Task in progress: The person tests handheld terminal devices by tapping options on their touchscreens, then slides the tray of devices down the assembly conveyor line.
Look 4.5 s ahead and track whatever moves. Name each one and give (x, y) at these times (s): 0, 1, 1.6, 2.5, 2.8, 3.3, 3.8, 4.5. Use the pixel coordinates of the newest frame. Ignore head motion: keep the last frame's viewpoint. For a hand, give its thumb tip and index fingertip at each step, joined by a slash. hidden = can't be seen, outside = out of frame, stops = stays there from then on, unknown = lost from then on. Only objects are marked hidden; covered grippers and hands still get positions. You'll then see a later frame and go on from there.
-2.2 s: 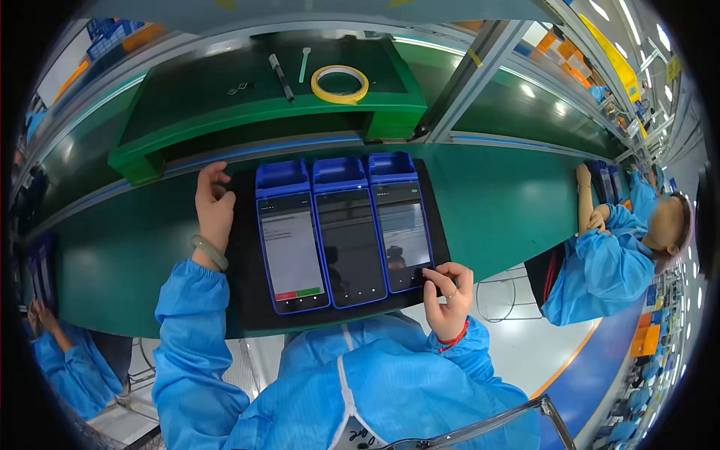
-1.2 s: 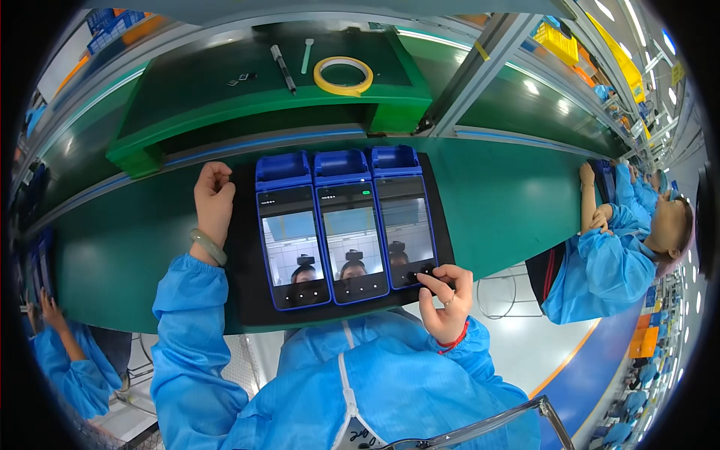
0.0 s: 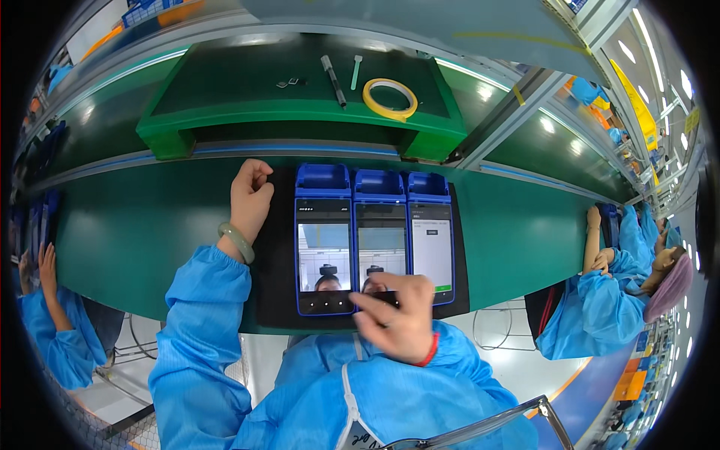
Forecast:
left hand: (269, 185)/(269, 173) (269, 177)/(270, 162) (280, 179)/(276, 162) (269, 177)/(268, 161) (271, 176)/(270, 161) (277, 177)/(275, 161) (271, 176)/(271, 162) (266, 174)/(266, 159)
right hand: (363, 317)/(359, 299) (445, 305)/(450, 289) (332, 330)/(323, 307) (439, 312)/(447, 293) (417, 318)/(420, 300) (348, 322)/(346, 301) (446, 307)/(461, 286) (431, 312)/(442, 295)

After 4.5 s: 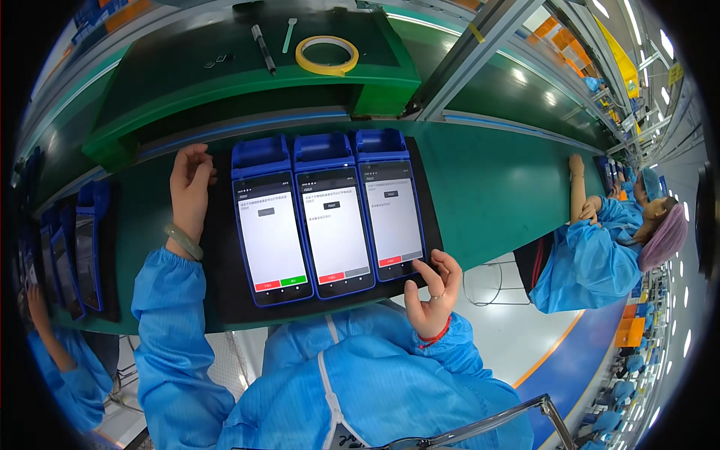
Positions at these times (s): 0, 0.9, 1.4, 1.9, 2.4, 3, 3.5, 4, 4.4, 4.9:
black tray mat: (322, 227) (322, 227) (322, 227) (343, 222) (442, 207) (458, 209) (462, 202) (525, 196) (546, 181) (584, 179)
blue handheld terminal: (270, 223) (270, 223) (270, 223) (276, 227) (410, 197) (436, 197) (442, 192) (524, 186) (546, 173) (589, 175)
blue handheld terminal: (334, 217) (334, 217) (334, 217) (343, 219) (455, 196) (471, 195) (471, 192) (534, 187) (553, 175) hidden
blue handheld terminal: (390, 206) (390, 206) (390, 206) (399, 207) (479, 190) (485, 192) (484, 190) (532, 186) (549, 174) hidden
left hand: (207, 163)/(206, 148) (217, 161)/(214, 146) (206, 177)/(203, 146) (208, 287)/(208, 212) (299, 260)/(305, 200) (313, 264)/(322, 204) (321, 259)/(332, 201) (449, 227)/(454, 188) (484, 211)/(483, 176) (378, 257)/(383, 219)
right hand: (406, 283)/(414, 264) (299, 317)/(291, 291) (280, 349)/(261, 341) (317, 363)/(306, 356) (450, 275)/(461, 261) (436, 282)/(445, 255) (402, 294)/(412, 268) (433, 303)/(442, 284) (454, 287)/(458, 270) (156, 242)/(156, 237)

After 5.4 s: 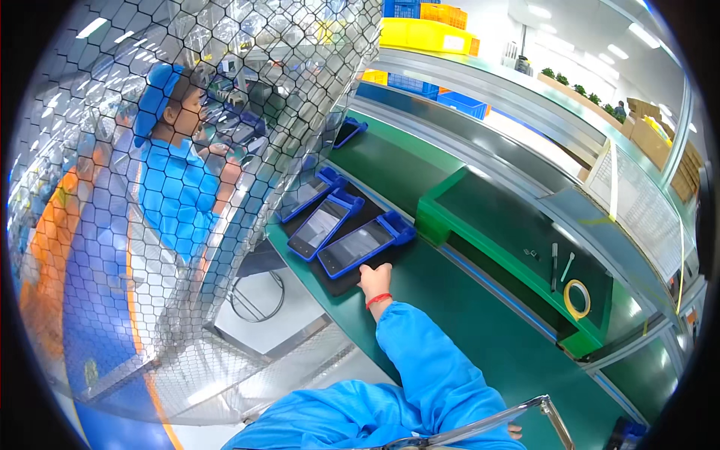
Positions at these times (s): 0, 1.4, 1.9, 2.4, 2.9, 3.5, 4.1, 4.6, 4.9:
black tray mat: (342, 233) (491, 384) (485, 382) stops
blue handheld terminal: (366, 244) (466, 357) (479, 357) (478, 368) stops
blue handheld terminal: (324, 225) (495, 392) (499, 394) (501, 394) (504, 388) stops
blue handheld terminal: (311, 195) (535, 406) (533, 407) (538, 405) (533, 406) stops
left hand: (463, 420)/(481, 407) (464, 317)/(467, 307) (482, 321)/(486, 311) (452, 366)/(451, 331) (422, 420)/(440, 363) (426, 405)/(439, 354) (421, 396)/(440, 352) (417, 395)/(436, 348) unknown
right hand: (360, 262)/(375, 263) (543, 407)/(546, 394) (531, 408)/(546, 393) (449, 449)/(528, 432) (456, 443)/(527, 432) (470, 449)/(518, 435) outside/(470, 438) outside/(503, 449) outside

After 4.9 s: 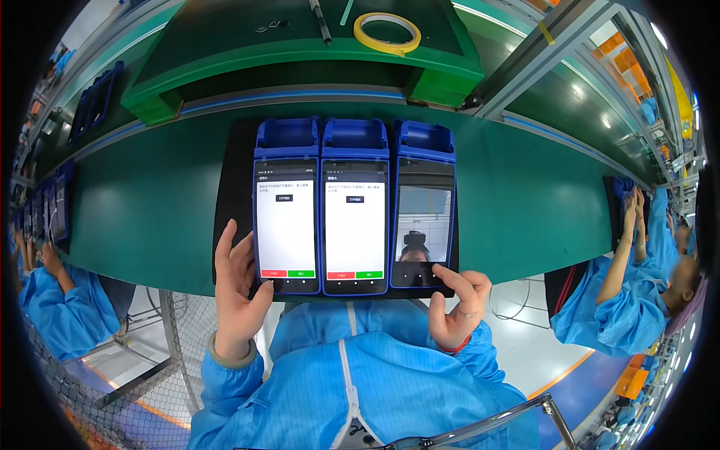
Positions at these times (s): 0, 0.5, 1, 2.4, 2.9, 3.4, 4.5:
right hand: (435, 295)/(443, 274) (429, 294)/(434, 279) (424, 301)/(426, 282) (411, 296)/(408, 276) (470, 263)/(471, 248) (462, 261)/(464, 247) (396, 298)/(396, 279)

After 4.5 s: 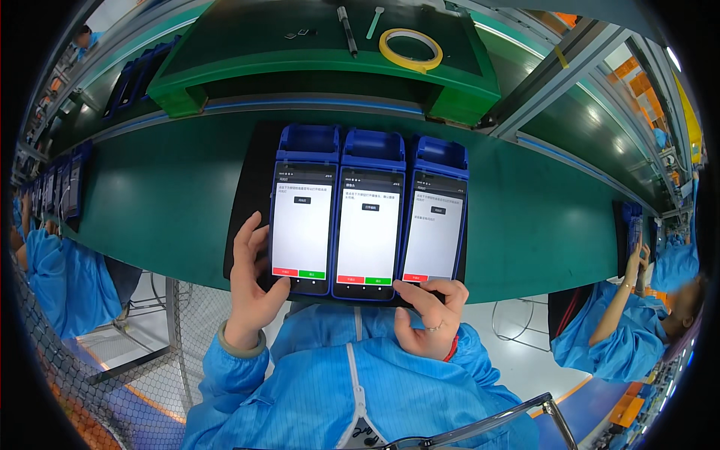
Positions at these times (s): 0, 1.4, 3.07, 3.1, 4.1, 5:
left hand: (283, 280)/(257, 215) (291, 299)/(249, 212) (278, 276)/(256, 196) (279, 275)/(257, 196) (271, 284)/(258, 199) (276, 282)/(261, 197)
right hand: (401, 307)/(403, 289) (415, 307)/(466, 251) (358, 310)/(360, 287) (358, 309)/(360, 285) (443, 294)/(449, 280) (359, 312)/(356, 291)

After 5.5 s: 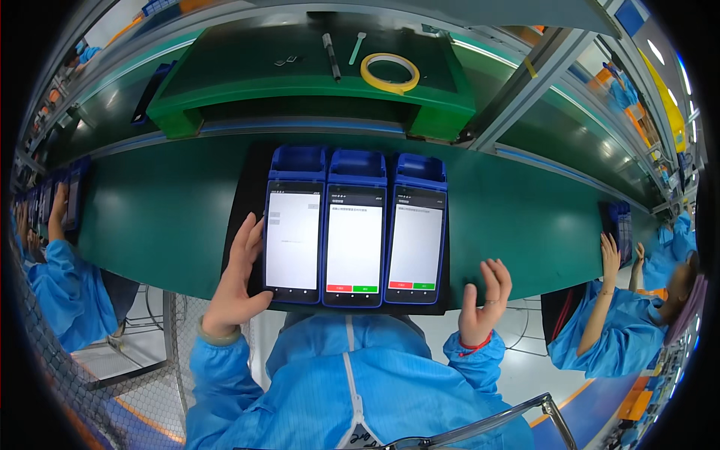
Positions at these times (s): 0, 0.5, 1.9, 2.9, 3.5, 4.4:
black tray mat: (339, 227) (344, 231) (572, 242) (605, 238) stops
blue handheld terminal: (295, 225) (293, 224) (573, 246) (609, 235) stops
blue handheld terminal: (356, 228) (353, 230) (592, 246) (618, 236) stops
blue handheld terminal: (416, 229) (417, 230) (601, 243) (615, 242) (615, 242) hidden
left hand: (263, 295)/(252, 216) (227, 269)/(235, 188) (461, 271)/(484, 225) (460, 266)/(479, 250) (412, 201)/(415, 194) (407, 225)/(406, 221)
right hand: (467, 287)/(478, 265) (477, 287)/(488, 273) (457, 296)/(475, 294) (367, 300)/(356, 283) (231, 296)/(246, 271) (311, 299)/(288, 248)

